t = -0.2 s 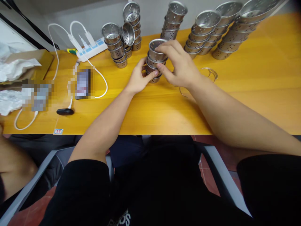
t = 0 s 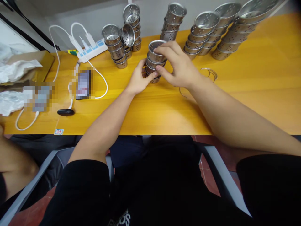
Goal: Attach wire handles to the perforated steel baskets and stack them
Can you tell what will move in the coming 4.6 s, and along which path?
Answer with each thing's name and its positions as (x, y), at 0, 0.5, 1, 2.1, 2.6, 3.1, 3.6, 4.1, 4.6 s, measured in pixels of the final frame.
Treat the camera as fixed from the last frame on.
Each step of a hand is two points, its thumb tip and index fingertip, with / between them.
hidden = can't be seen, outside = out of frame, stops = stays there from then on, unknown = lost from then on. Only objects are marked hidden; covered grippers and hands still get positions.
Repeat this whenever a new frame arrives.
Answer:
stack of perforated steel baskets: (156, 61) (157, 61) (157, 61) (144, 41) stops
perforated steel basket: (176, 13) (176, 13) (176, 13) (176, 13) (176, 13) (173, 29) (171, 41) (139, 54) (126, 50)
perforated steel basket: (172, 24) (172, 24) (172, 24) (172, 24) (172, 24) (169, 41) (166, 54) (138, 66) (127, 63)
perforated steel basket: hidden hidden hidden (164, 49) (164, 49) (161, 61) (159, 73) (141, 85) (132, 82)
left hand: (158, 72)/(155, 61) (155, 77)/(155, 61) (154, 77)/(155, 67) (148, 79)/(150, 70) (147, 79)/(149, 71) (148, 79)/(149, 71) (150, 71)/(148, 59) (146, 60)/(136, 38) (134, 53)/(129, 37)
right hand: (152, 73)/(144, 51) (150, 77)/(148, 48) (150, 84)/(143, 50) (155, 75)/(156, 71) unknown

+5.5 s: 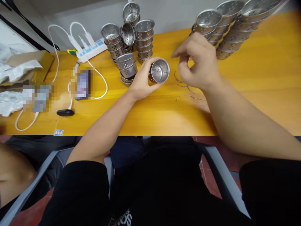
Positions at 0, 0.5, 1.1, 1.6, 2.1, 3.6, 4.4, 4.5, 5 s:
perforated steel basket: (159, 71) (155, 74) (158, 76) (154, 76) (155, 77) (158, 79) (156, 74) (156, 72) hidden
perforated steel basket: (126, 64) (126, 64) (126, 64) (126, 64) (126, 64) (126, 64) (125, 50) (128, 47) (154, 68)
left hand: (165, 82)/(163, 59) (159, 85)/(161, 65) (161, 87)/(157, 68) (154, 87)/(156, 68) (153, 88)/(158, 70) (161, 72)/(163, 47) (133, 55)/(117, 32) (137, 57)/(120, 29) (160, 81)/(157, 56)
right hand: (168, 69)/(166, 63) (152, 83)/(150, 74) (156, 76)/(154, 65) (156, 73)/(159, 74) (156, 81)/(161, 81) (176, 73)/(182, 71) (153, 83)/(155, 80) (153, 79)/(156, 75) (154, 77)/(152, 66)

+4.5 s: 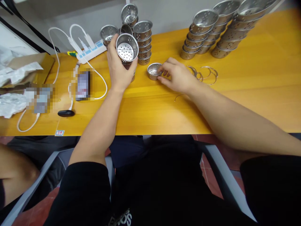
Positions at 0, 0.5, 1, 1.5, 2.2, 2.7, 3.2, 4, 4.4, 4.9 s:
perforated steel basket: (154, 72) hidden hidden hidden (159, 69) (159, 69) (159, 69) (155, 81) stops
perforated steel basket: (127, 48) (153, 68) (152, 69) (151, 72) (152, 72) (153, 75) (152, 67) (155, 70) stops
left hand: (136, 57)/(119, 31) (159, 80)/(156, 56) (158, 80)/(154, 59) (154, 81)/(151, 62) (156, 83)/(156, 62) (159, 88)/(154, 68) (158, 73)/(150, 57) (157, 78)/(154, 66) (158, 84)/(154, 69) (152, 83)/(153, 68)
right hand: (152, 79)/(155, 75) (153, 76)/(151, 66) (153, 80)/(148, 73) (152, 75)/(151, 68) (152, 75)/(160, 76) (162, 69)/(172, 68) (160, 83)/(159, 69) (157, 80)/(158, 77) (157, 81)/(159, 77) (153, 81)/(157, 77)

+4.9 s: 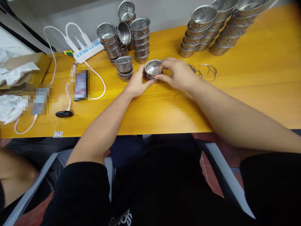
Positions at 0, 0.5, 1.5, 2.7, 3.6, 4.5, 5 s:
perforated steel basket: (153, 68) (152, 68) (157, 63) hidden (158, 61) stops
perforated steel basket: (124, 64) (124, 64) (126, 58) (149, 63) (149, 67) (149, 68) (142, 56)
left hand: (151, 82)/(151, 66) (152, 80)/(149, 65) (136, 59)/(134, 51) (153, 78)/(148, 45) (148, 74)/(150, 65) (148, 80)/(150, 61) (146, 71)/(139, 43)
right hand: (151, 80)/(156, 75) (149, 78)/(155, 74) (153, 79)/(157, 58) (148, 82)/(146, 73) (154, 87)/(150, 79) (156, 83)/(159, 75) (167, 56)/(174, 57)

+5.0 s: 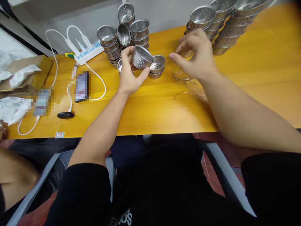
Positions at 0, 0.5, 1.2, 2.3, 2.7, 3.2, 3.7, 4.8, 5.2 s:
perforated steel basket: (156, 74) (156, 74) (152, 79) (153, 81) (153, 81) (157, 73) (157, 70) hidden hidden
perforated steel basket: (158, 63) (158, 63) (152, 73) (153, 75) (152, 74) (159, 66) (159, 63) hidden hidden
perforated steel basket: (142, 58) (146, 61) (151, 63) (153, 64) (152, 63) (161, 55) (160, 53) stops
perforated steel basket: (120, 66) (120, 66) (120, 66) (120, 66) (120, 66) (128, 66) (127, 61) (148, 73) (149, 72)
left hand: (146, 72)/(138, 44) (150, 74)/(139, 48) (151, 74)/(146, 57) (155, 78)/(150, 61) (152, 77)/(146, 59) (141, 77)/(140, 44) (138, 66)/(129, 52) (151, 84)/(154, 57) (153, 84)/(154, 59)
right hand: (166, 57)/(173, 58) (161, 77)/(160, 57) (152, 80)/(147, 61) (152, 78)/(156, 73) (153, 76)/(154, 72) (157, 70)/(158, 56) (156, 68)/(162, 49) (148, 87)/(150, 82) (151, 84)/(152, 77)

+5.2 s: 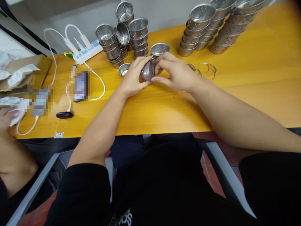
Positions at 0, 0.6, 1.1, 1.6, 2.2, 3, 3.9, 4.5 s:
perforated steel basket: hidden (144, 80) (144, 80) (144, 80) (144, 80) (144, 80) (152, 83) (150, 74)
perforated steel basket: hidden (145, 73) (145, 73) (145, 73) (145, 73) (145, 73) (151, 77) (151, 67)
perforated steel basket: (160, 50) (160, 50) (160, 50) (160, 50) (160, 50) (160, 50) (150, 71) (151, 60)
perforated steel basket: (147, 70) (142, 59) (138, 54) (138, 53) (138, 54) (144, 58) (151, 61) (152, 50)
left hand: (152, 83)/(153, 58) (148, 70)/(141, 43) (142, 66)/(130, 37) (141, 64)/(132, 36) (139, 63)/(127, 41) (145, 68)/(142, 49) (153, 79)/(150, 57) (139, 66)/(128, 41)
right hand: (151, 83)/(152, 76) (166, 53)/(173, 51) (168, 71)/(166, 54) (153, 76)/(151, 60) (151, 83)/(149, 72) (148, 76)/(147, 50) (147, 74)/(143, 73) (153, 69)/(149, 44)

